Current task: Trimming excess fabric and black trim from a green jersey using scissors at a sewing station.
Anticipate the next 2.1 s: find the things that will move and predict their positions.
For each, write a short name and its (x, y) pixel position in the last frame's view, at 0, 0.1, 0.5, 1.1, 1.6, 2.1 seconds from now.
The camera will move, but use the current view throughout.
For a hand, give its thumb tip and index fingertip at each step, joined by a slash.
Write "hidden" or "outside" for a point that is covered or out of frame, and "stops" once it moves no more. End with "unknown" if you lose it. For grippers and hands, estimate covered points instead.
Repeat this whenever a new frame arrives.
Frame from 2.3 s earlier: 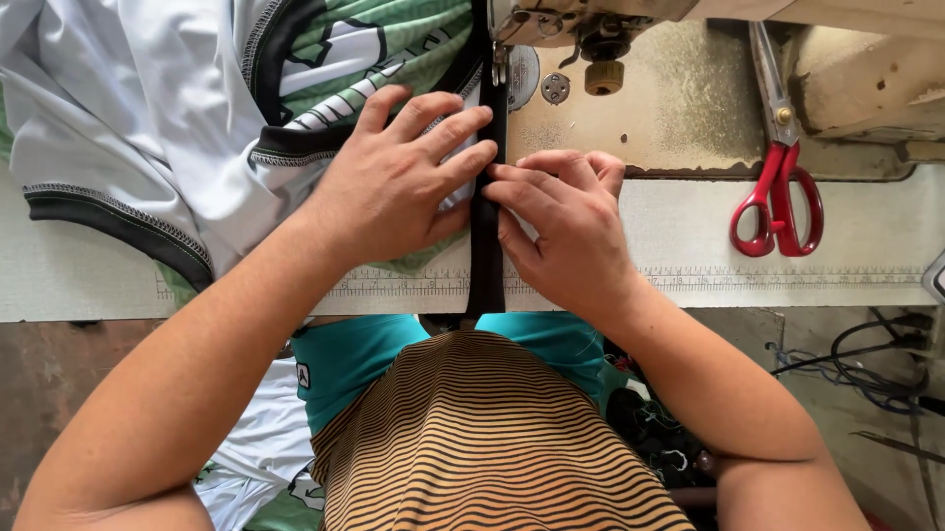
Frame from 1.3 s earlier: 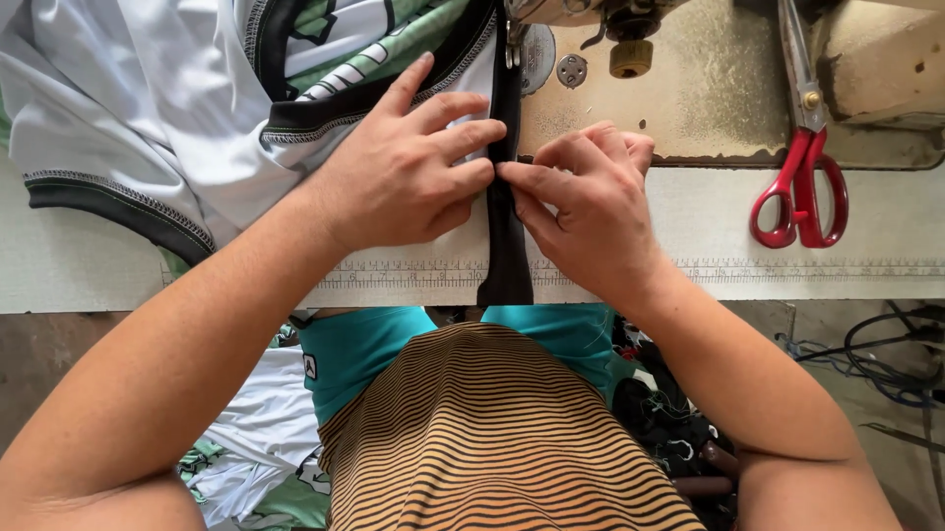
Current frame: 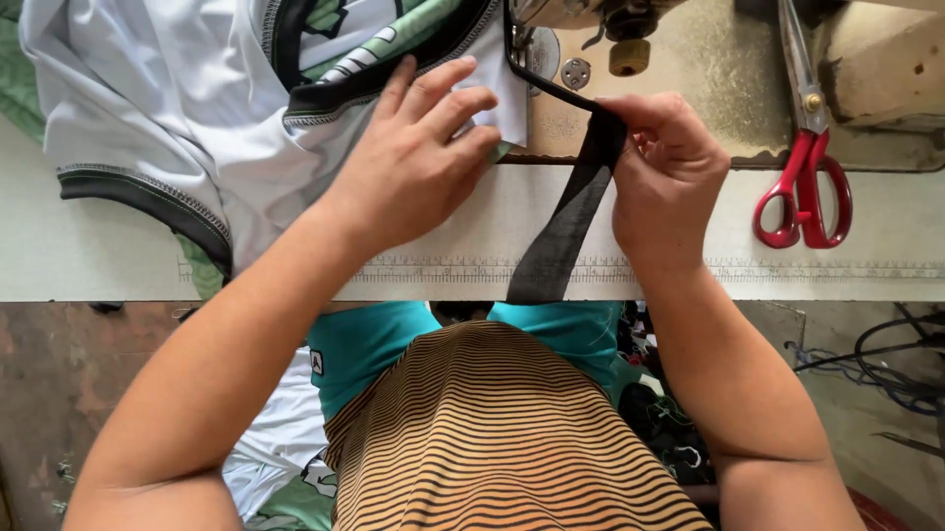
green and white jersey: (251, 111) (253, 106) (240, 110) (239, 84) (236, 52) (237, 87)
black trim strip: (586, 177) (590, 177) (512, 187) (516, 177) (521, 171) (518, 169)
left hand: (484, 149)/(490, 136) (481, 156)/(487, 143) (477, 161)/(491, 145) (466, 147)/(499, 120) (467, 102)/(503, 76) (510, 206)/(518, 118)
right hand: (601, 122)/(607, 105) (600, 126)/(606, 109) (526, 197)/(508, 195) (925, 147)/(931, 176) (884, 150)/outside (675, 181)/(676, 158)

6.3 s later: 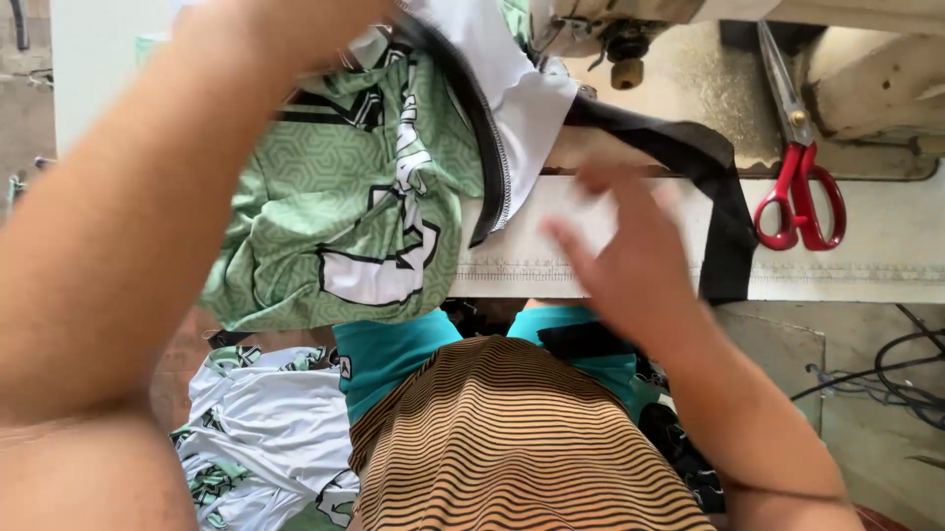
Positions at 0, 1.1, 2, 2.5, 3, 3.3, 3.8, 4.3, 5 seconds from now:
green and white jersey: (376, 170) (330, 152) (336, 167) (320, 170) stops
black trim strip: (709, 162) (709, 162) (709, 162) (709, 162) (709, 162) (709, 162) (709, 162) (709, 180) (531, 224)
red-handled scissors: (797, 152) (801, 155) (681, 183) (809, 155) stops
left hand: (463, 64)/(450, 37) (535, 140)/(502, 111) (494, 81)/(493, 83) (495, 174)/(490, 168) (491, 225)/(463, 218) (494, 202)/(493, 178) (531, 219)/(531, 177) (519, 244)/(551, 177) (542, 232)/(503, 137)
right hand: (553, 224)/(579, 188) (788, 211)/(808, 193) (664, 265)/(738, 250) (756, 215)/(774, 198) (515, 352)/(521, 342) (472, 346)/(466, 337) (495, 338)/(494, 335) (740, 230)/(743, 219) (536, 418)/(522, 400)

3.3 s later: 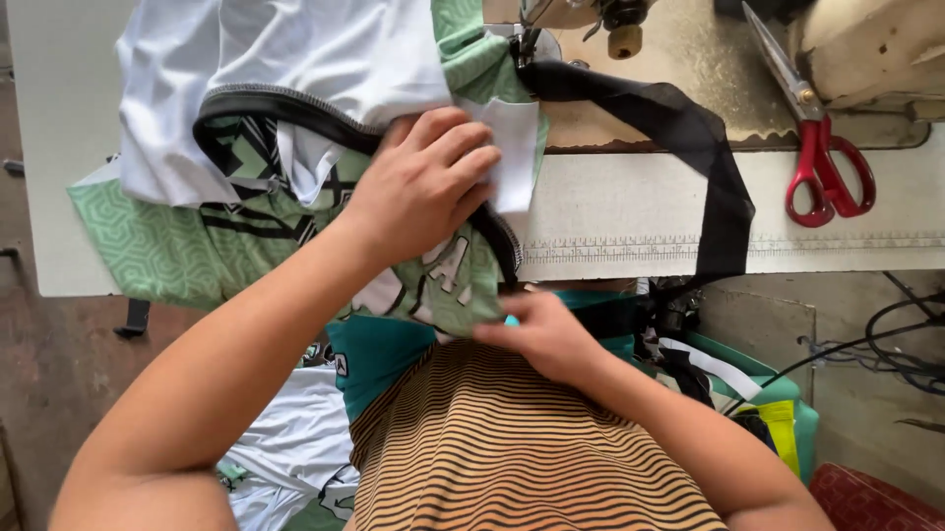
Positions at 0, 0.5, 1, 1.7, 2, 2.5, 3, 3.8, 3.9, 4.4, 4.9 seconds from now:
black trim strip: (709, 148) (709, 148) (711, 153) (538, 200) (550, 190) (635, 151) (633, 133) (532, 151) (532, 157) (531, 169) (556, 202)
left hand: (492, 184)/(490, 158) (530, 200)/(529, 157) (519, 226)/(549, 156) (546, 210)/(500, 114) (572, 209)/(523, 102) (545, 209)/(549, 144) (535, 186)/(527, 116) (510, 137)/(520, 78) (515, 135)/(519, 90) (503, 125)/(519, 83) (528, 218)/(496, 120)
right hand: (473, 333)/(467, 325) (495, 324)/(494, 321) (739, 205)/(743, 194) (546, 401)/(532, 383) (565, 161)/(538, 157) (627, 124)/(637, 111) (617, 108)/(626, 94) (536, 189)/(523, 181) (537, 203)/(525, 172) (889, 120)/(910, 99) (568, 270)/(571, 259)

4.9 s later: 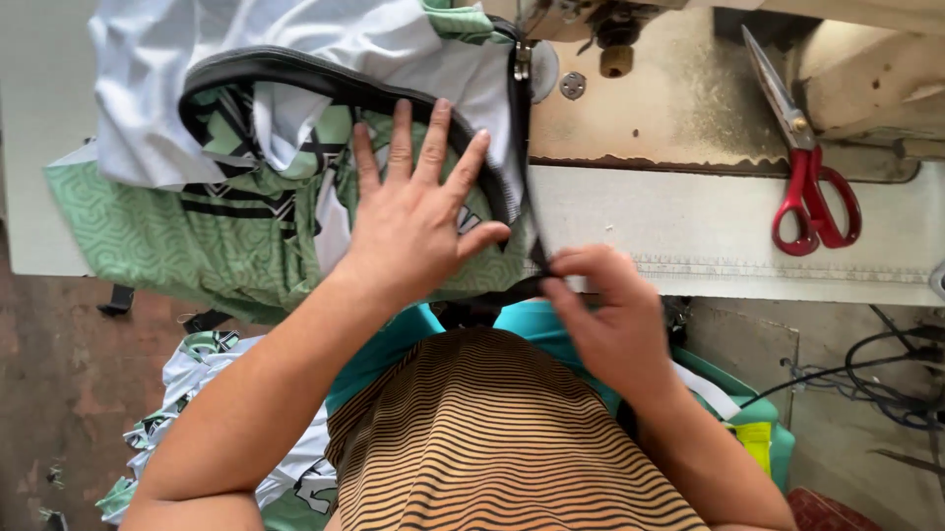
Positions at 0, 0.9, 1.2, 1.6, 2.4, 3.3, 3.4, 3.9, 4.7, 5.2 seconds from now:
green and white jersey: (288, 148) (282, 152) (288, 147) (285, 150) (290, 122) (284, 128) (283, 131) (284, 123) (292, 127) (290, 131)
black trim strip: (533, 221) (560, 194) (603, 180) (587, 186) (507, 174) (570, 162) (526, 178) (509, 182) (511, 168) (584, 158)
left hand: (512, 229)/(487, 129) (469, 166)/(495, 154) (493, 181)/(497, 177) (501, 183)/(512, 165) (480, 170)/(506, 148) (499, 163)/(501, 149) (492, 177)/(501, 154) (496, 147)/(503, 122) (512, 190)/(484, 106) (513, 114)/(507, 121)
right hand: (549, 284)/(553, 273) (565, 182)/(569, 168) (612, 143)/(617, 140) (584, 167)/(581, 158) (518, 198)/(503, 188) (588, 111)/(593, 101) (541, 164)/(531, 154) (513, 155)/(509, 157) (544, 174)/(557, 153) (604, 110)/(607, 101)

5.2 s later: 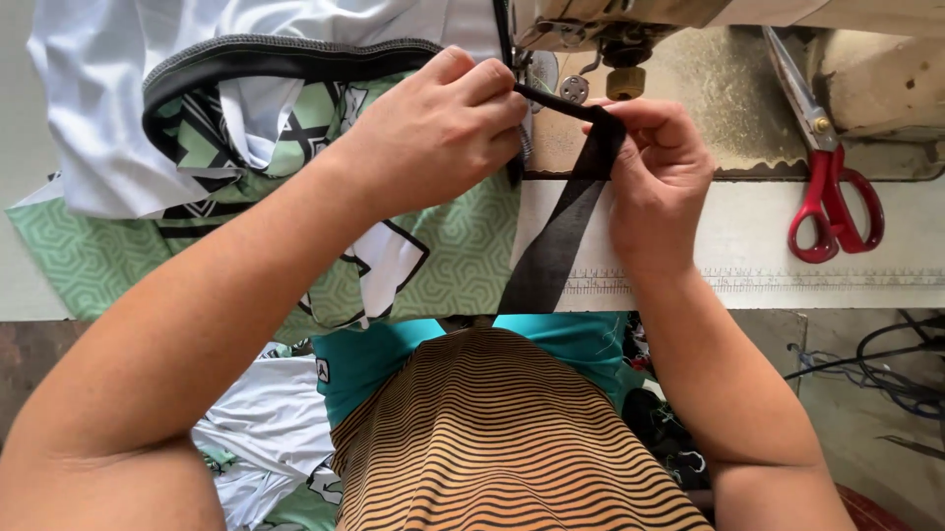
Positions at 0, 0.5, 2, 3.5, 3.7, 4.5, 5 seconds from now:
black trim strip: (588, 177) (529, 213) (511, 201) (518, 200) (521, 196) (521, 209) (511, 203)
left hand: (509, 129)/(503, 135) (498, 207)/(507, 172) (493, 125)/(508, 123) (498, 131)/(515, 117) (486, 159)/(520, 135) (535, 278)/(490, 152) (516, 287)/(505, 192)
right hand: (609, 125)/(612, 114) (548, 198)/(531, 189) (528, 142)/(528, 148) (576, 139)/(525, 106) (539, 262)/(556, 225) (536, 221)/(532, 195) (519, 251)/(501, 246)

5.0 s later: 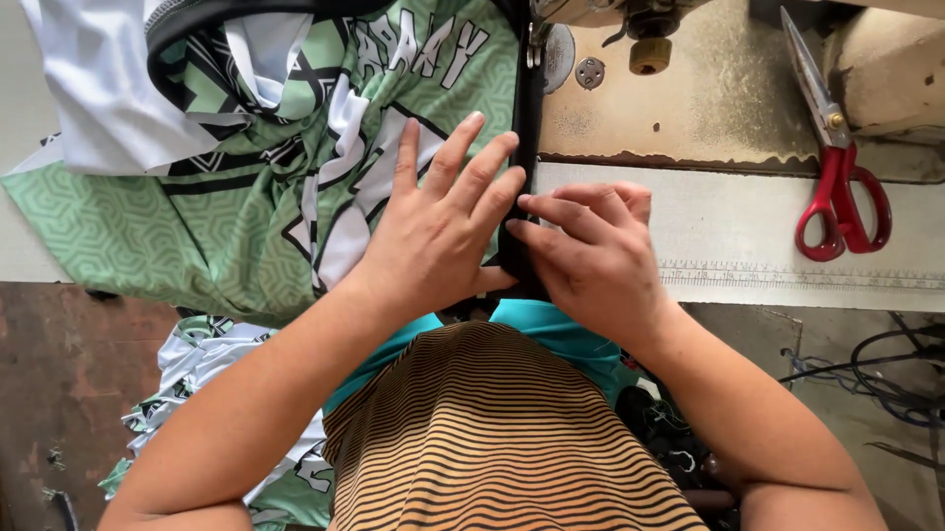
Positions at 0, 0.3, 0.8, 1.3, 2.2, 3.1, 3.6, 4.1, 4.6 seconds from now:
green and white jersey: (273, 140) (274, 137) (265, 126) (276, 128) (276, 138) (254, 103) (256, 124) stops
black trim strip: (523, 184) (521, 178) (521, 170) (550, 182) (527, 182) (517, 175) (551, 179) (533, 176) (529, 175)
left hand: (522, 272)/(517, 173) (509, 270)/(518, 155) (507, 209)/(512, 115) (522, 211)/(520, 144) (519, 244)/(524, 166) (507, 160)/(518, 127) (497, 151)/(529, 114) (504, 165)/(514, 163) (493, 169)/(518, 158)
right hand: (529, 232)/(511, 227) (530, 209)/(515, 207) (533, 160)/(516, 156) (555, 339)/(576, 285) (545, 236)/(525, 233) (530, 166)/(526, 171) (570, 161)/(560, 158) (551, 176)/(534, 192) (901, 195)/(917, 193)

